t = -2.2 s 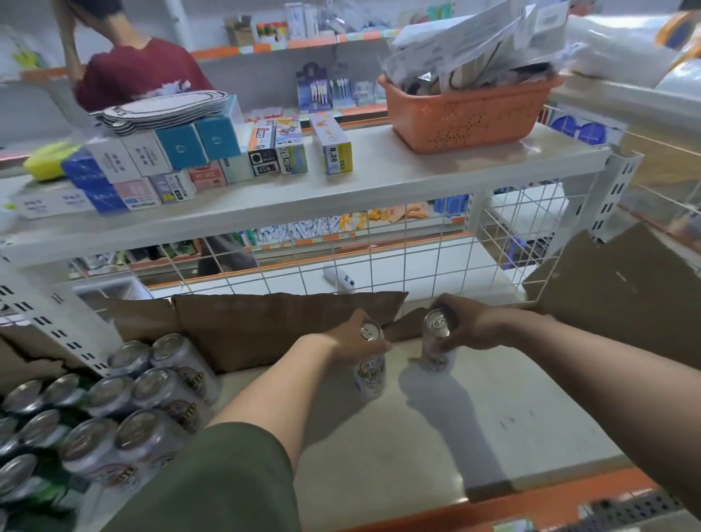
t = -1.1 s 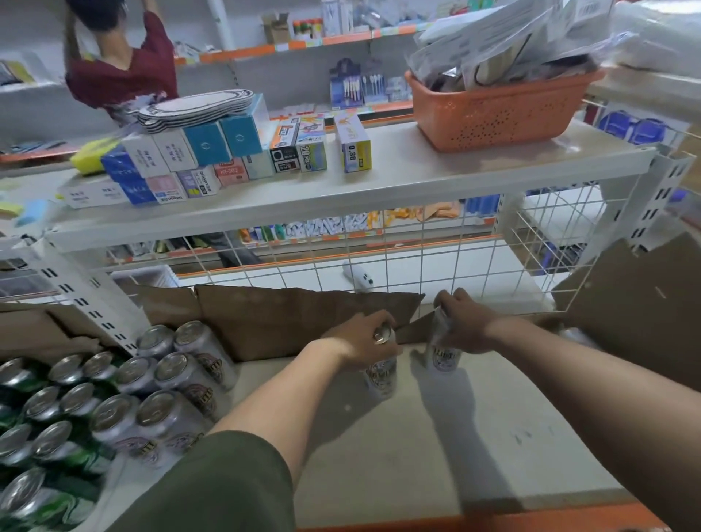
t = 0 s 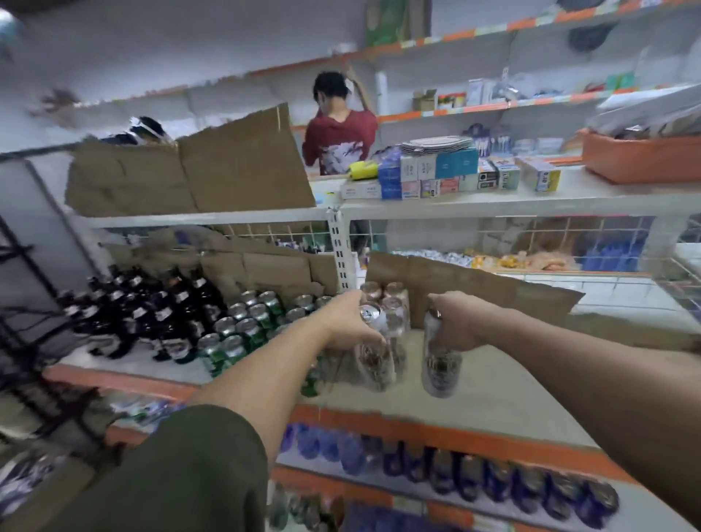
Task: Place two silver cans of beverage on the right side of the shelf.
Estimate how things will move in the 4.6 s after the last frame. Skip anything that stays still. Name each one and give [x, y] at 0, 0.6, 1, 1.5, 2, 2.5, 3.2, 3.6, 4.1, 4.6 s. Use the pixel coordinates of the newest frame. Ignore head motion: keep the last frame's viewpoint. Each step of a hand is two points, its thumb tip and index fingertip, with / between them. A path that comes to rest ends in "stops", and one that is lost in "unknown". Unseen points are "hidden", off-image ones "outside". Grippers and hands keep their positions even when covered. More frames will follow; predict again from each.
silver beverage can: [375, 349] [321, 358] [348, 355] [345, 358] [346, 360] stops
silver beverage can: [440, 355] [396, 361] [399, 366] [394, 373] stops
left hand: [393, 339]/[368, 303] [335, 353]/[327, 314] [359, 356]/[353, 323] [351, 361]/[353, 336] [355, 362]/[361, 336] [353, 362]/[364, 332] [362, 359]/[361, 310] [365, 360]/[359, 316] [367, 358]/[360, 316] [370, 357]/[345, 314]
right hand: [428, 349]/[437, 319] [376, 358]/[379, 321] [385, 356]/[383, 326] [380, 360]/[375, 339] [375, 367]/[371, 335] [381, 354]/[383, 332] [381, 316]/[397, 320] [382, 329]/[397, 320] [382, 331]/[399, 323] [374, 325]/[381, 340]

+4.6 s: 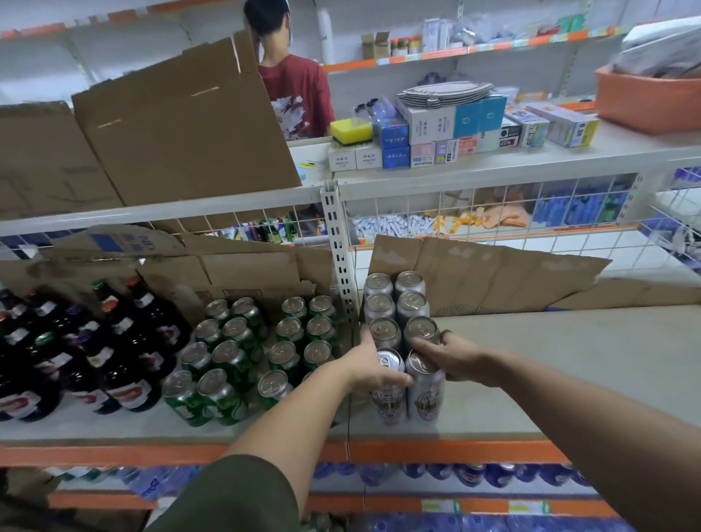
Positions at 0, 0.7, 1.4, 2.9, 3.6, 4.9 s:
silver beverage can: hidden hidden outside outside [531, 257] [497, 284]
left hand: [413, 381]/[361, 323] [413, 379]/[357, 323] [498, 285]/[472, 242] [671, 325]/[663, 294] [493, 298]/[492, 276] [452, 301]/[456, 287]
right hand: [409, 337]/[420, 354] [408, 338]/[420, 358] [583, 296]/[596, 288] [694, 273]/outside [497, 264]/[498, 244] [475, 291]/[478, 276]

